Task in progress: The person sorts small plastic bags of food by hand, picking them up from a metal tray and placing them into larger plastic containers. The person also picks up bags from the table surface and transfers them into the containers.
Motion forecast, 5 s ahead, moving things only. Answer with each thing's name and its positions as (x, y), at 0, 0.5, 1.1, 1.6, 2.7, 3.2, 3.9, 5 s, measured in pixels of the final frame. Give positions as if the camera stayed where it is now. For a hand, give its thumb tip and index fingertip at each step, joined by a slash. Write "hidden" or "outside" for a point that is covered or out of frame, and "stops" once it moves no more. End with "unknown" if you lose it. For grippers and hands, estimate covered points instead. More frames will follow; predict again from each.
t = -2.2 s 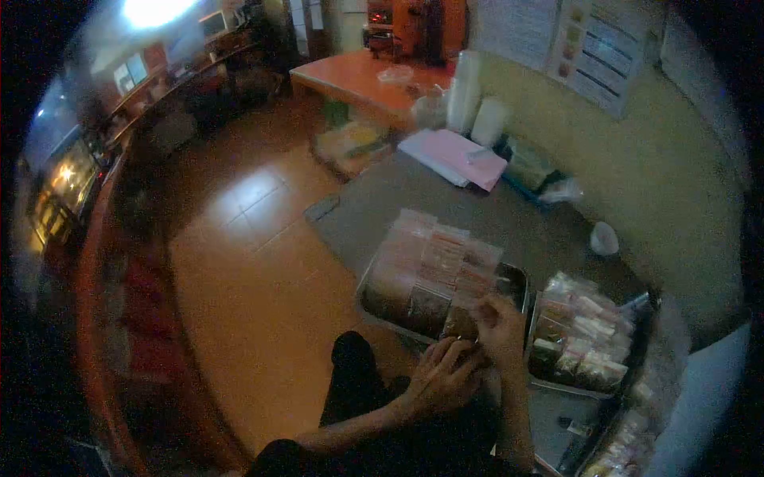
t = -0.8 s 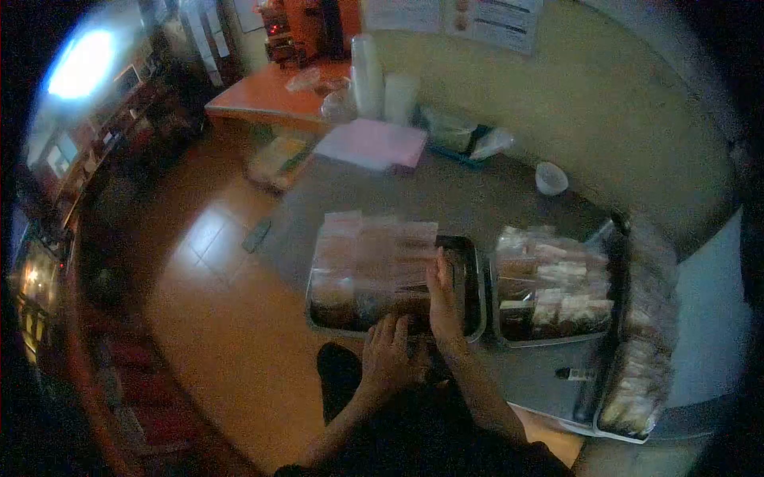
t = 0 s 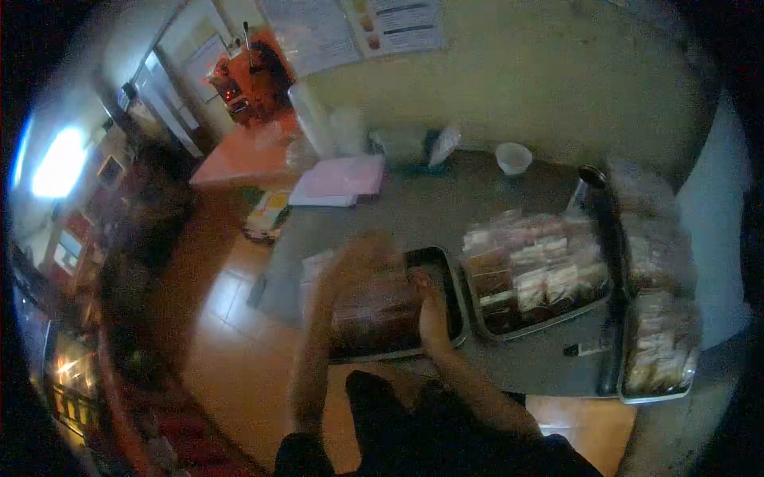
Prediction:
left hand: (363, 281)/(365, 266) (377, 272)/(379, 257) (372, 297)/(376, 277) (375, 288)/(377, 268) (384, 304)/(386, 283) (384, 255)/(381, 242) (366, 240)/(358, 235) (427, 254)/(424, 249)
right hand: (423, 281)/(416, 276) (400, 281)/(404, 267) (413, 325)/(426, 298) (413, 323)/(419, 303) (416, 325)/(422, 304) (401, 263)/(403, 257) (408, 270)/(409, 267) (409, 335)/(416, 310)

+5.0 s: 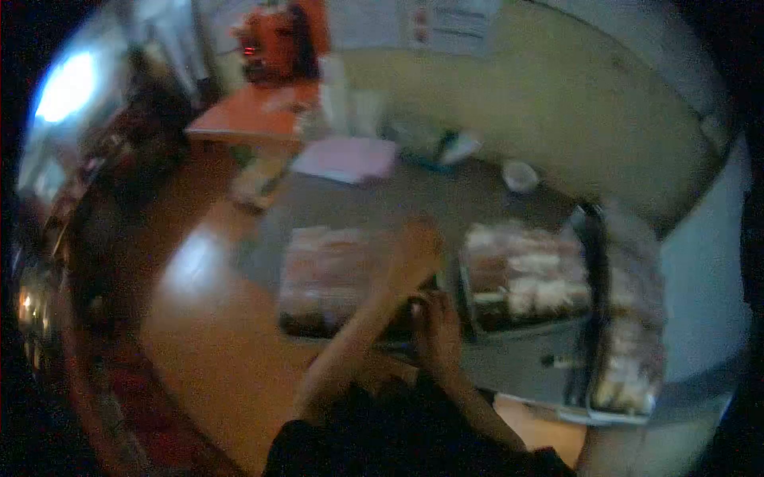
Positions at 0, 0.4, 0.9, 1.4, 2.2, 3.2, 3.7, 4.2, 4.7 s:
stack of small clear bags of brown food: (487, 298) (485, 295) (478, 317) (418, 310) (439, 317) (438, 306) (468, 316) (447, 319) (414, 324)
left hand: (435, 243)/(431, 238) (472, 278)/(471, 274) (490, 308)/(494, 302) (423, 293)/(433, 283) (445, 310)/(456, 299) (416, 300)/(426, 296) (446, 309)/(463, 302) (434, 328)/(443, 313) (401, 308)/(426, 307)
right hand: (414, 316)/(422, 293) (511, 303)/(509, 289) (509, 293)/(512, 282) (506, 279)/(509, 271) (465, 287)/(463, 278) (508, 286)/(509, 283) (466, 301)/(462, 298) (462, 301)/(465, 288) (496, 266)/(498, 248)

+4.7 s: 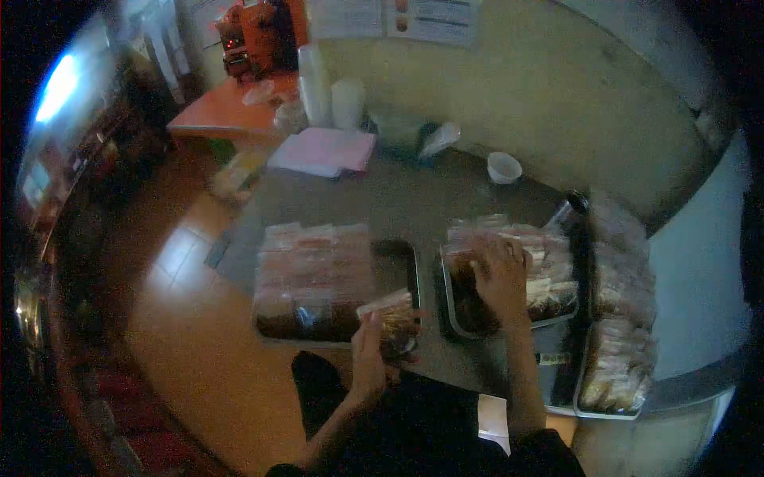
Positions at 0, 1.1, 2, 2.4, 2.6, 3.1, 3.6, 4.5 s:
stack of small clear bags of brown food: (392, 324) (412, 303) (411, 295) (424, 304) (424, 307) (434, 305) (455, 329) (437, 325)
small clear bag of brown food: (466, 272) (473, 275) (472, 283) (446, 296) (443, 300) hidden hidden hidden
left hand: (374, 311)/(401, 308) (397, 289)/(420, 288) (394, 283)/(420, 282) (404, 286)/(425, 288) (398, 290)/(424, 283) (416, 299)/(428, 294) (441, 328)/(458, 306) (397, 335)/(419, 307)
right hand: (477, 263)/(479, 243) (484, 258)/(488, 253) (490, 264)/(492, 258) (438, 278)/(438, 275) (436, 278)/(436, 274) (451, 286)/(454, 285) (471, 327)/(462, 323) (484, 313)/(486, 299)

